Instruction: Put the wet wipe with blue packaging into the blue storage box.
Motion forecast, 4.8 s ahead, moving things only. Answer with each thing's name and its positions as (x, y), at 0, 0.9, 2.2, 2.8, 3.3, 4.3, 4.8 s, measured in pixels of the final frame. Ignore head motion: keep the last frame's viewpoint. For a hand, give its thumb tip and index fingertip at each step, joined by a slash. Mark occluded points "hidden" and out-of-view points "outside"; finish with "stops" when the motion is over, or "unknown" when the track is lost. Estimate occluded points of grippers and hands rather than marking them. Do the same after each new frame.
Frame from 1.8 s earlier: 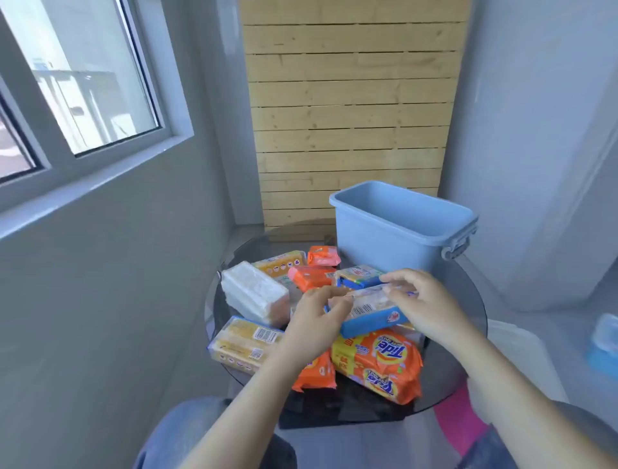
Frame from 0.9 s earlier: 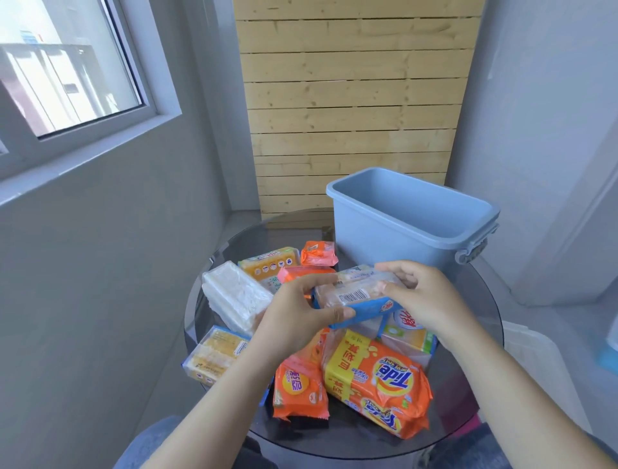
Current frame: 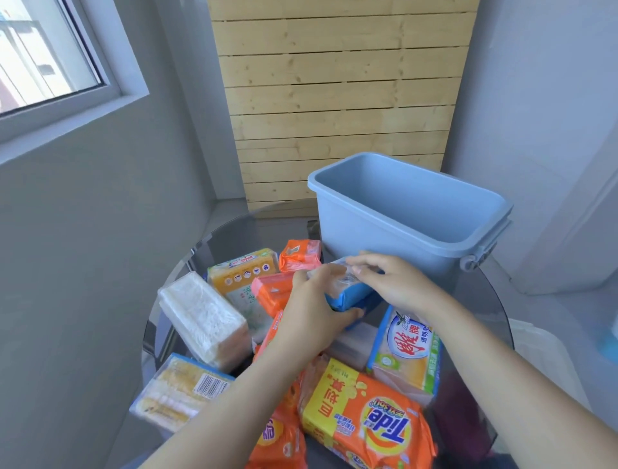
blue pack with barcode: (346, 286) (329, 278) (305, 298) (305, 300) (340, 230) (403, 164) (385, 197)
blue pack with colorful top: (345, 306) (345, 306) (313, 332) (308, 345) (328, 279) (392, 189) (390, 226)
blue storage box: (406, 220) (406, 220) (406, 220) (406, 220) (406, 220) (406, 220) (417, 241)
left hand: (363, 308)/(345, 261) (338, 304)/(323, 266) (299, 338)/(297, 280) (282, 340)/(298, 277) (301, 204)/(318, 219) (339, 136)/(345, 158) (335, 177)/(325, 159)
right hand: (351, 266)/(338, 259) (338, 260)/(339, 249) (322, 279)/(337, 278) (320, 278)/(299, 284) (362, 223)/(338, 224) (398, 154)/(392, 171) (381, 190)/(380, 200)

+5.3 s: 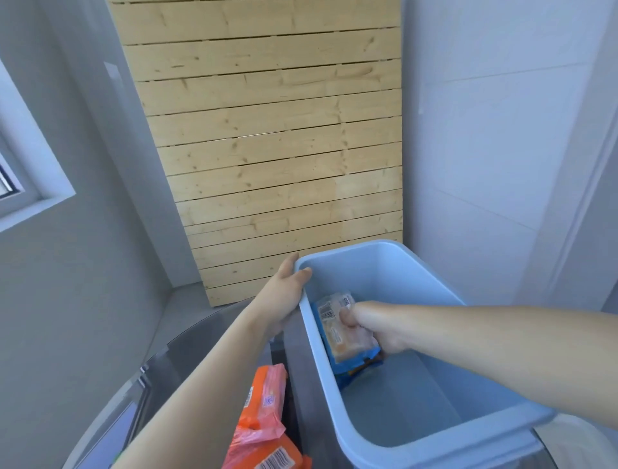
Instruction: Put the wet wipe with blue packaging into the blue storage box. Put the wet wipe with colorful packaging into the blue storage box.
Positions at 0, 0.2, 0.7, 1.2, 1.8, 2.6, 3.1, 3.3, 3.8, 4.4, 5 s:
blue pack with barcode: (345, 332) (345, 334) (346, 335) (352, 346) stops
blue pack with colorful top: (354, 369) (354, 375) (358, 377) (365, 390) stops
colorful green and blue pack: outside outside outside outside outside outside outside outside (428, 304) (377, 314) (390, 330)
blue storage box: (415, 363) (415, 364) (407, 363) (421, 415) stops
left hand: (308, 269)/(297, 252) (307, 269)/(301, 254) (309, 268)/(306, 262) (276, 303)/(290, 300) outside outside outside outside (351, 269)/(363, 297) (312, 310)/(323, 312) (313, 309)/(323, 316)
right hand: (341, 321)/(332, 330) (343, 324)/(335, 330) (336, 318)/(341, 335) (327, 302)/(321, 309) outside outside outside outside (432, 274)/(413, 265) (370, 295)/(372, 303) (382, 298)/(387, 286)

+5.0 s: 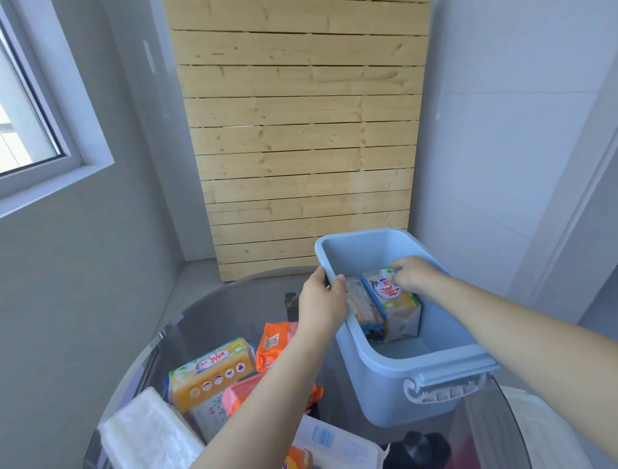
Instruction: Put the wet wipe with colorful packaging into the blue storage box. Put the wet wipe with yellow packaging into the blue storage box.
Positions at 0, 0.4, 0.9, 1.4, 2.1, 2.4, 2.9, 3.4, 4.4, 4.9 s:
yellow and orange Tide pack: outside outside outside outside outside outside (391, 330) (397, 290) (378, 341) (375, 342)
left hand: (336, 274)/(342, 282) (337, 281)/(350, 284) (308, 388)/(322, 385) outside outside (332, 436)/(312, 395) (350, 264)/(349, 282) (345, 244)/(353, 274) (339, 288)/(330, 266) (339, 285)/(330, 264)
right hand: (389, 276)/(394, 268) (375, 269)/(369, 257) (349, 419)/(336, 404) outside outside (374, 444)/outside (389, 266)/(384, 296) (395, 245)/(400, 265) (388, 333)/(399, 335) (374, 338)/(381, 353)

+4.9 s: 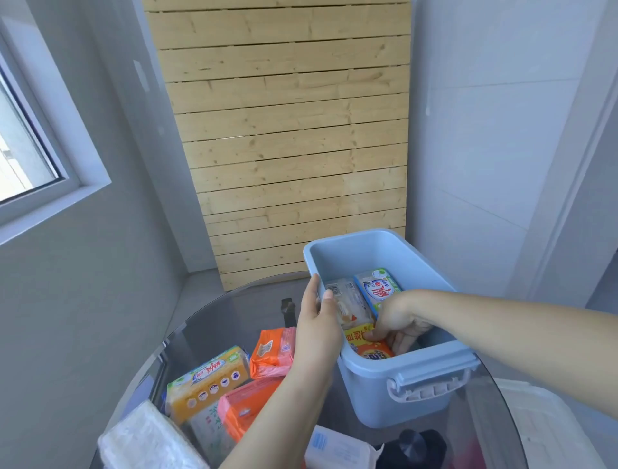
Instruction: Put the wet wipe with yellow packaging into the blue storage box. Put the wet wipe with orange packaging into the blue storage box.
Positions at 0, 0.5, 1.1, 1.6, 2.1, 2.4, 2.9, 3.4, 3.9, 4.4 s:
pair of orange packs: outside outside outside outside outside outside outside (296, 430) (362, 282) (343, 280)
left hand: (326, 289)/(317, 268) (288, 321)/(308, 321) outside outside outside outside outside (297, 390)/(258, 336) (333, 237)/(340, 262) (322, 281)/(310, 267)
right hand: (366, 339)/(374, 353) (336, 303)/(330, 298) outside outside outside outside outside (311, 358)/(293, 377) (357, 256)/(345, 246) (337, 270)/(336, 274)

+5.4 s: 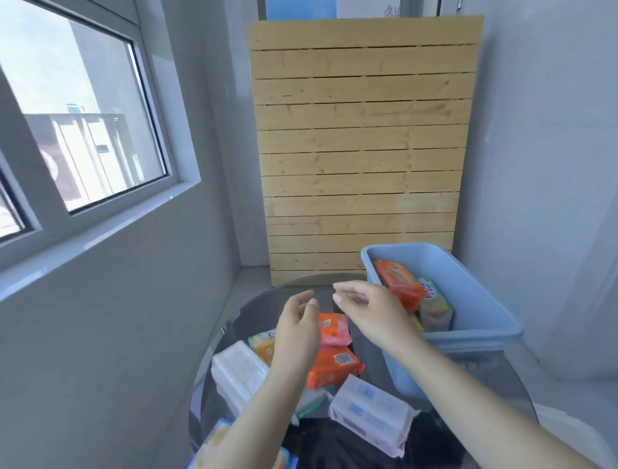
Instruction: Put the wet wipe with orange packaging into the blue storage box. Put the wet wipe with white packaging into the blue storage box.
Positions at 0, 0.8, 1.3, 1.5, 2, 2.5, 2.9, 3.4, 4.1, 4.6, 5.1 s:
white wipes pack: (239, 375) (253, 380) (275, 349) (319, 321) (416, 275) (465, 293) (462, 303) (462, 312) (449, 324) (444, 323) (439, 317)
left hand: (311, 300)/(317, 289) (222, 362)/(211, 349) (244, 339)/(259, 314) (295, 306)/(272, 288) (401, 251)/(393, 247) (400, 271)/(386, 255) (388, 284)/(372, 264) (387, 284)/(373, 264) (387, 284)/(372, 263) (387, 282)/(371, 261) (376, 303)/(380, 293)
right hand: (334, 295)/(329, 285) (223, 396)/(245, 347) (265, 343)/(273, 302) (312, 310)/(321, 275) (399, 257)/(409, 221) (444, 272)/(454, 271) (440, 286)/(460, 276) (438, 297)/(454, 286) (427, 321)/(436, 309) (421, 321)/(430, 300) (420, 295)/(423, 279)

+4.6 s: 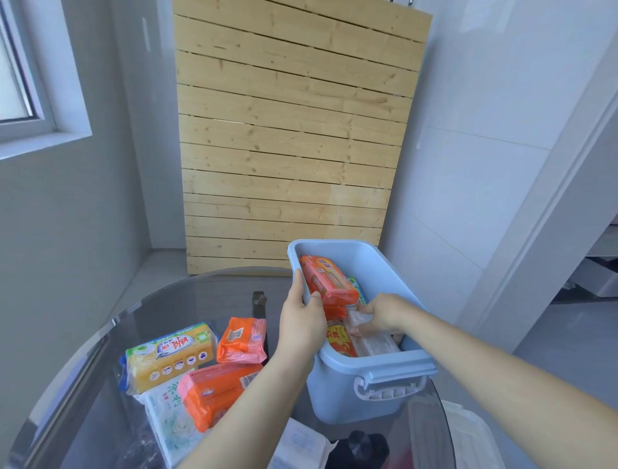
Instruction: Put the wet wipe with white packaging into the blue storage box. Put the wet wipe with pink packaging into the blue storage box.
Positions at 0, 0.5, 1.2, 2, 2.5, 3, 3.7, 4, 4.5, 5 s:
pale pink wipes pack: (302, 448) (302, 448) (274, 447) (247, 421) (240, 403) (231, 413) (223, 402) (243, 394) (245, 377) (337, 288)
white and green wipes pack: (173, 419) (173, 419) (173, 419) (173, 419) (171, 437) (152, 446) (149, 468) (186, 452) outside (323, 348)
left hand: (313, 289)/(297, 262) (297, 319)/(303, 304) (205, 421)/(220, 415) (146, 387)/(144, 405) (162, 393)/(149, 414) (139, 395)/(129, 413) (161, 394)/(169, 392) (197, 381)/(207, 378) (224, 360)/(229, 365) (296, 251)/(310, 286)
right hand: (347, 333)/(357, 306) (350, 307)/(354, 286) (259, 459)/(266, 411) (215, 446)/(231, 380) (207, 424)/(231, 362) (195, 437)/(221, 370) (183, 421)/(220, 357) (216, 399)/(243, 345) (228, 392)/(248, 330) (341, 277)/(321, 271)

